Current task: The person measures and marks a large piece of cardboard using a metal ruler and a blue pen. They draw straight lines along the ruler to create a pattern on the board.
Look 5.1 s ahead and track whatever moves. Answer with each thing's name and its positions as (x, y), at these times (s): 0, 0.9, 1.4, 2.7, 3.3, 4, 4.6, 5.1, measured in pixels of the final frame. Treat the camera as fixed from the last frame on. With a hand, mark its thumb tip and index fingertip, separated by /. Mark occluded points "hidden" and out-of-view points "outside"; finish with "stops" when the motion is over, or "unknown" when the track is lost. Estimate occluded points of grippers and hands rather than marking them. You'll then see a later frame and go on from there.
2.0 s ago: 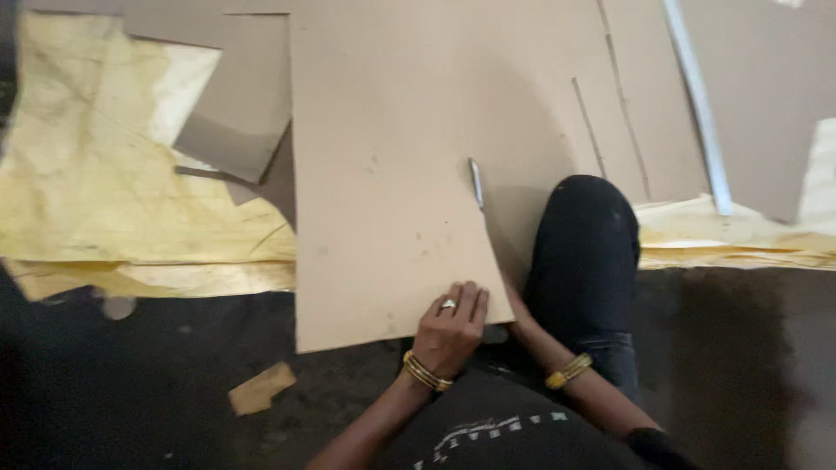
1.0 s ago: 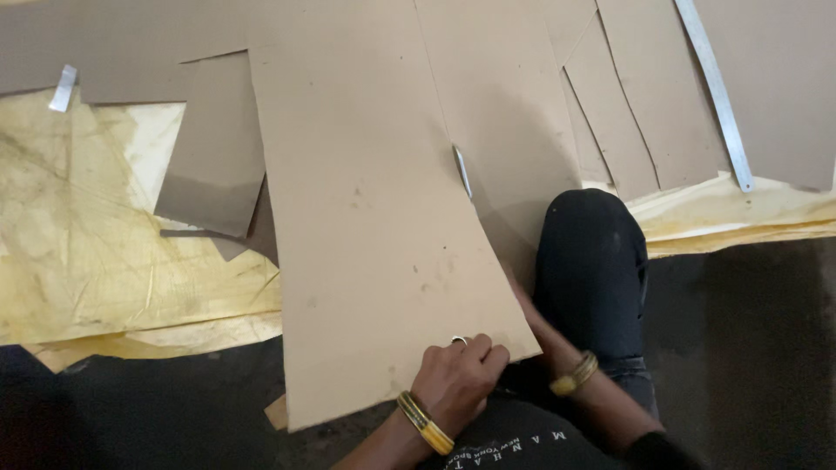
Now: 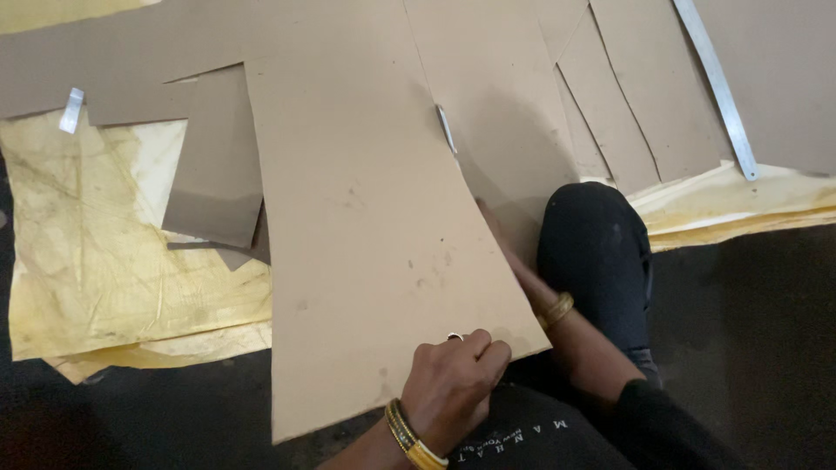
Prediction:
metal shears: (449, 136) (441, 104) (436, 86) (419, 57) (417, 44) (410, 25) (404, 6) (416, 18)
large L-shaped cardboard sheet: (363, 183) (359, 175) (361, 154) (422, 44) (422, 37) (433, 37) outside outside
left hand: (488, 369)/(491, 367) (489, 367)/(493, 370) (481, 379)/(488, 377) (485, 391)/(464, 402) (481, 417)/(457, 424) (485, 435)/(459, 438) (487, 426)/(473, 419) (484, 432)/(479, 418)
right hand: (450, 214)/(450, 216) (442, 180)/(451, 173) (433, 167)/(451, 167) (410, 124)/(435, 129) (402, 95)/(424, 111) (391, 70)/(419, 78) (384, 44)/(412, 51) (383, 29)/(416, 30)

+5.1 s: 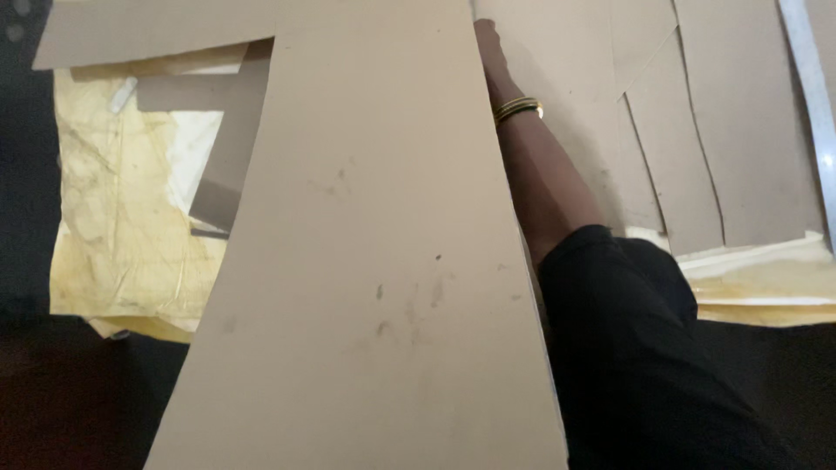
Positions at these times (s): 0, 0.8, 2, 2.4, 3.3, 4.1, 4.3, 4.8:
metal shears: (479, 12) (496, 38) (692, 135) (682, 140) outside stops
long metal ruler: (813, 98) (813, 98) (813, 98) (813, 98) hidden (793, 47) (531, 189) (550, 208)
large L-shaped cardboard sheet: (372, 170) (372, 162) (307, 161) stops
long rectangular cardboard panel: (568, 91) (568, 91) (494, 183) (428, 71) (463, 62) (455, 94) (457, 65) (454, 108)
left hand: outside (425, 405)/(438, 390) (399, 227)/(393, 225) (346, 117)/(331, 101) (372, 165)/(355, 142) (327, 180)/(332, 178) (321, 169)/(336, 173) (354, 170)/(340, 160)
right hand: (442, 20)/(477, 23) (488, 46)/(491, 66) (631, 153)/(695, 133) (623, 164)/(669, 156) unknown

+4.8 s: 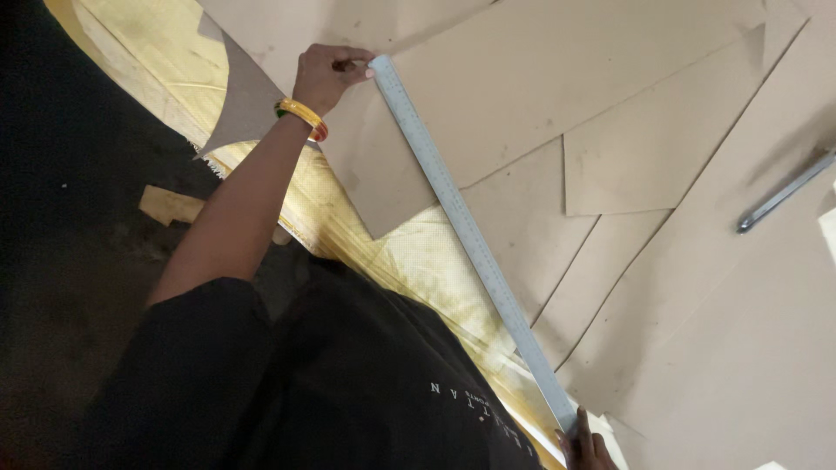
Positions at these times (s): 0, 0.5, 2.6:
long metal ruler: (477, 248) (478, 293) (524, 205)
left hand: (374, 74)/(371, 54) (358, 71)/(355, 55) outside
right hand: (557, 430)/(583, 402) (535, 435)/(559, 411) (632, 355)/(653, 324)

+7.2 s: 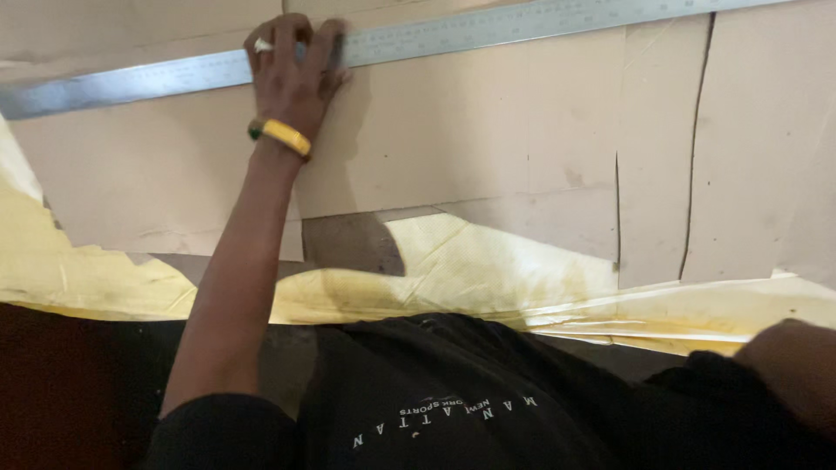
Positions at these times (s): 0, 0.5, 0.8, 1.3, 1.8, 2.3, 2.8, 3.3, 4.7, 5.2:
metal shears: hidden outside outside outside (585, 249) (571, 223) (573, 206) (568, 220) (592, 213) (598, 203)
long metal ruler: (392, 46) outside outside stops
long rectangular cardboard panel: (392, 137) (392, 137) (317, 118) (312, 123) (314, 174) (316, 170) (310, 168) (318, 157) (327, 180) (310, 198)

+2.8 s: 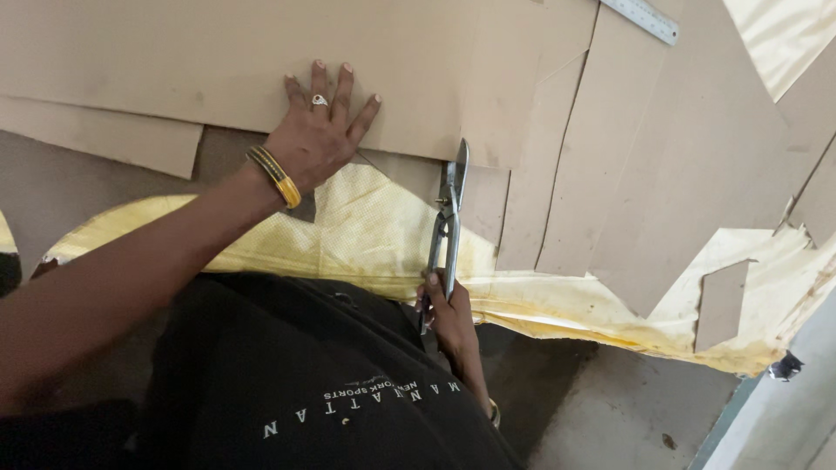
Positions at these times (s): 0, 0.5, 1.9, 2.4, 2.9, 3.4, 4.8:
metal shears: (447, 225) (442, 235) (458, 230) (462, 224) (474, 198) (479, 185) (483, 154)
long rectangular cardboard panel: (248, 59) (243, 66) (260, 100) (235, 112) (237, 128) (238, 140) (238, 164)
left hand: (345, 134)/(376, 92) (428, 158)/(438, 130) (432, 215)/(445, 186) (436, 236)/(449, 200) (440, 263)/(451, 221) (440, 277)/(452, 238) (437, 299)/(450, 259)
right hand: (431, 275)/(421, 277) (424, 288)/(414, 297) (434, 280)/(424, 287) (439, 273)/(431, 285) (439, 283)/(431, 286) (446, 282)/(443, 279) (459, 279)/(451, 266)

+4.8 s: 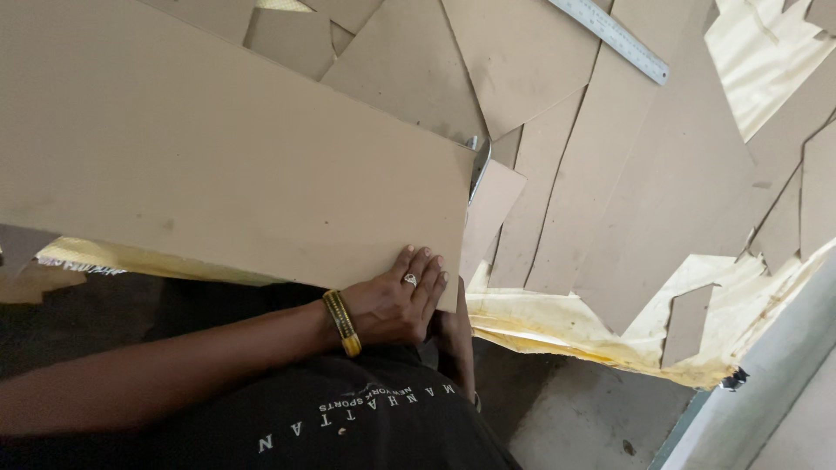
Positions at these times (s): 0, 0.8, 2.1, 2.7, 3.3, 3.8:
metal shears: (478, 170) (585, 187) (597, 131) stops
long metal ruler: (609, 35) (609, 35) (386, 39) (361, 64) (319, 53) (334, 64)
long rectangular cardboard panel: (229, 163) (176, 67) (205, 91) (180, 91) stops
left hand: (424, 309)/(440, 270) (393, 197)/(408, 170) outside outside outside outside
right hand: (443, 288)/(436, 274) (533, 226)/(555, 236) (512, 112)/(525, 83) (478, 119)/(481, 87) (478, 127)/(488, 109) (429, 132)/(452, 100)

